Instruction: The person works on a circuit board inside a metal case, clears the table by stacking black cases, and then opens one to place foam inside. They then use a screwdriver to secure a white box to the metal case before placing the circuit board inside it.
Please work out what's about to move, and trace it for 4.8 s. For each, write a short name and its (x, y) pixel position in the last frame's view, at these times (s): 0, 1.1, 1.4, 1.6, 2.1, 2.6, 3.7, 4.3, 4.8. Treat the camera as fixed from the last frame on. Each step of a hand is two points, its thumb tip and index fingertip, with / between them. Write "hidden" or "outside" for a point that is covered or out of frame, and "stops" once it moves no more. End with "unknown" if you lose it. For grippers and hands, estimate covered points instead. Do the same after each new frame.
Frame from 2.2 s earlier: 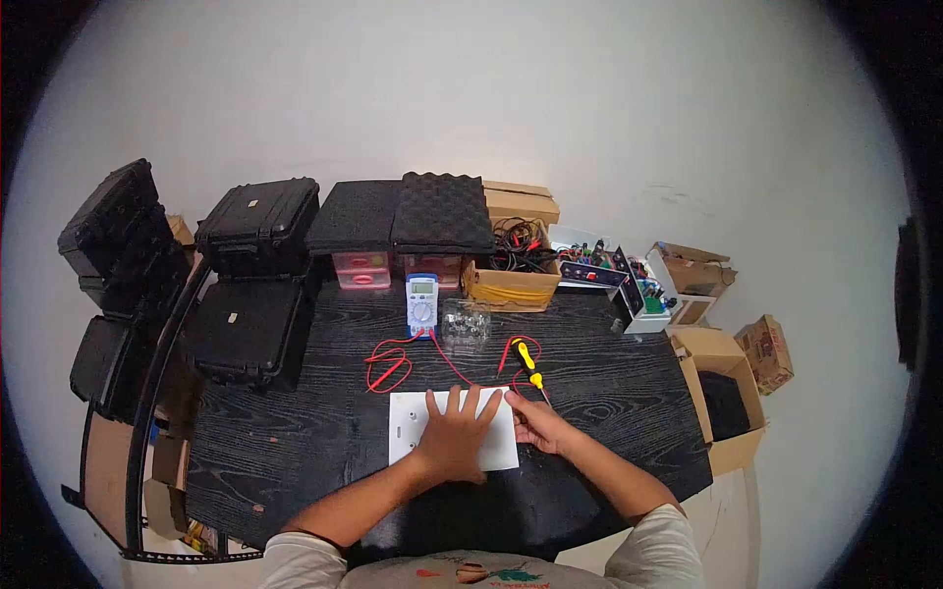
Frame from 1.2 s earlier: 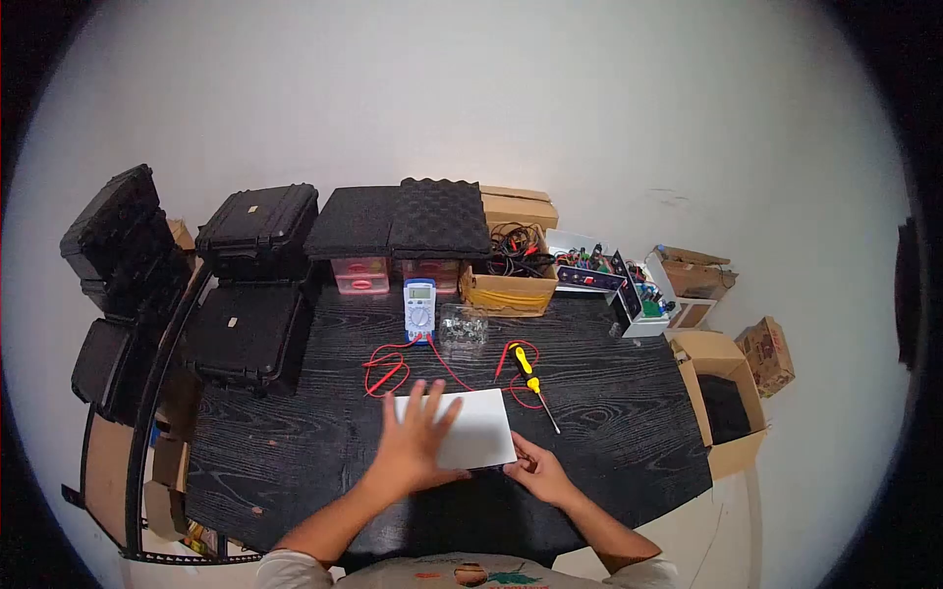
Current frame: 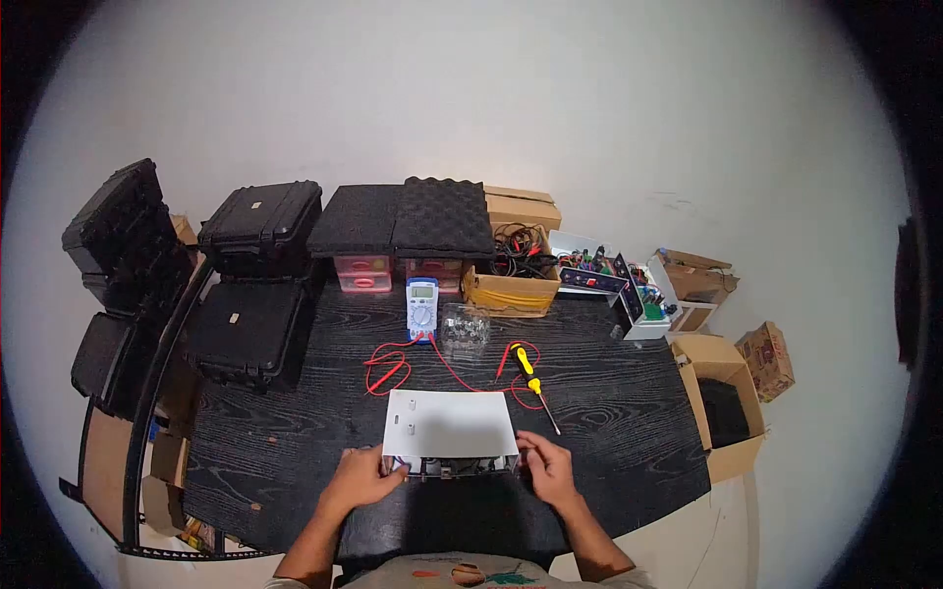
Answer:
white metal cover: (449, 426) (450, 425) (440, 428) (451, 437) (597, 366) (670, 359) (660, 364) stops
metal case with circuit board: (452, 465) (482, 452) (482, 452) (482, 452) (482, 452) (485, 436) (461, 433) (434, 427) (428, 432)
yellow and black screwdriver: (533, 381) (533, 381) (533, 381) (533, 381) (533, 381) (533, 381) (533, 381) (492, 370) (439, 388)
left hand: (397, 473)/(389, 464) (399, 429)/(379, 387) (386, 410)/(367, 373) (400, 414)/(383, 377) (396, 413)/(389, 376) (394, 413)/(396, 391) (400, 415)/(401, 391) stops
right hand: (523, 453)/(520, 428) (505, 433)/(507, 390) (523, 450)/(505, 397) (492, 506)/(482, 412) (582, 428)/(622, 368) (649, 382)/(681, 359) (542, 386)/(559, 375) (489, 380)/(489, 363) (433, 405)/(435, 388)

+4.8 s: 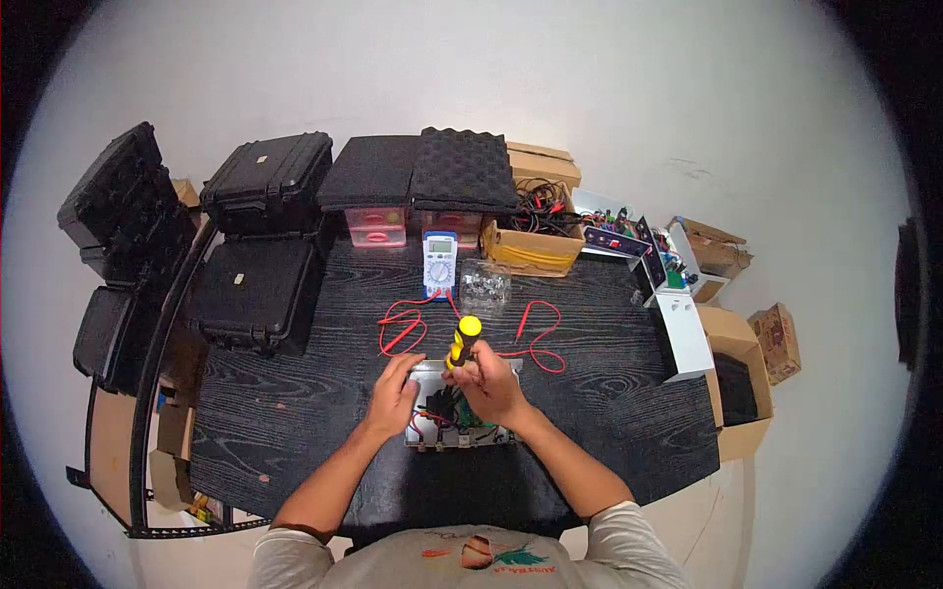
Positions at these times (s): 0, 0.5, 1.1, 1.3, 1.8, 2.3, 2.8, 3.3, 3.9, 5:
yellow and black screwdriver: (460, 350) (460, 352) (446, 356) (444, 352) (443, 352) (440, 348) (466, 356) (465, 418) (447, 433) (533, 310)
right hand: (454, 369)/(455, 351) (451, 371)/(455, 354) (442, 376)/(441, 363) (438, 376)/(433, 346) (436, 372)/(430, 340) (441, 364)/(430, 345) (467, 368)/(466, 341) (459, 430)/(454, 409) (447, 440)/(440, 417) (522, 305)/(535, 289)

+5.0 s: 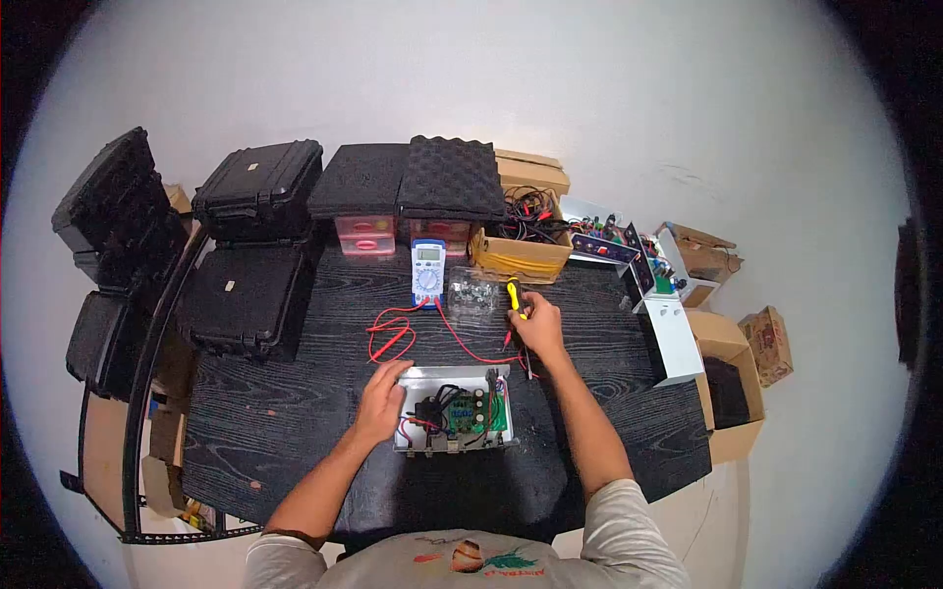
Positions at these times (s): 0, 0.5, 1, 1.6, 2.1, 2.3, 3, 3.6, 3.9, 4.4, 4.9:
yellow and black screwdriver: (520, 317) (501, 314) stops
left hand: (402, 386)/(408, 363) (401, 386)/(408, 362) (370, 398)/(394, 352) (455, 455)/(425, 344) (439, 393)/(436, 370) (437, 389)/(436, 376) (438, 385)/(435, 374) (437, 381)/(435, 372) (440, 382)/(438, 373) (442, 375)/(438, 375) (424, 342)/(417, 352)
right hand: (510, 312)/(523, 296) (480, 336)/(499, 301) (459, 456)/(424, 384) (464, 452)/(477, 349) (455, 424)/(465, 357) (456, 425)/(462, 359) (463, 423)/(451, 366) (461, 426)/(450, 365) stops

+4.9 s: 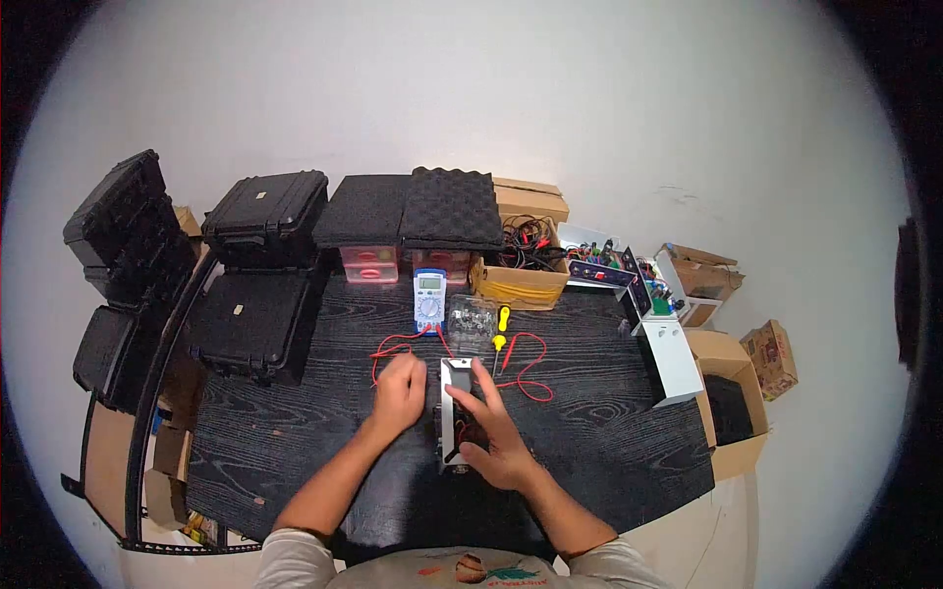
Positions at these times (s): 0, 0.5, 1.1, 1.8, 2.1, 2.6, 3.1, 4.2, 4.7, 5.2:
metal case with circuit board: (457, 414) (457, 413) (458, 415) (457, 414) (457, 415) (457, 415) (455, 416) (424, 419) (463, 433) (463, 434)
left hand: (424, 367)/(418, 377) (430, 326)/(430, 318) (436, 442)/(435, 431) (439, 440)/(436, 434) (439, 441)/(436, 434) (438, 442)/(438, 434) (428, 375)/(426, 376) (421, 378)/(426, 364) (427, 399)/(427, 391) (424, 398)/(422, 390)
right hand: (454, 447)/(451, 388) (454, 447)/(451, 389) (456, 446)/(454, 390) (460, 445)/(452, 390) (460, 446)/(453, 390) (457, 444)/(453, 390) (465, 446)/(452, 390) (444, 479)/(430, 388) (482, 475)/(462, 410) (449, 427)/(457, 411)

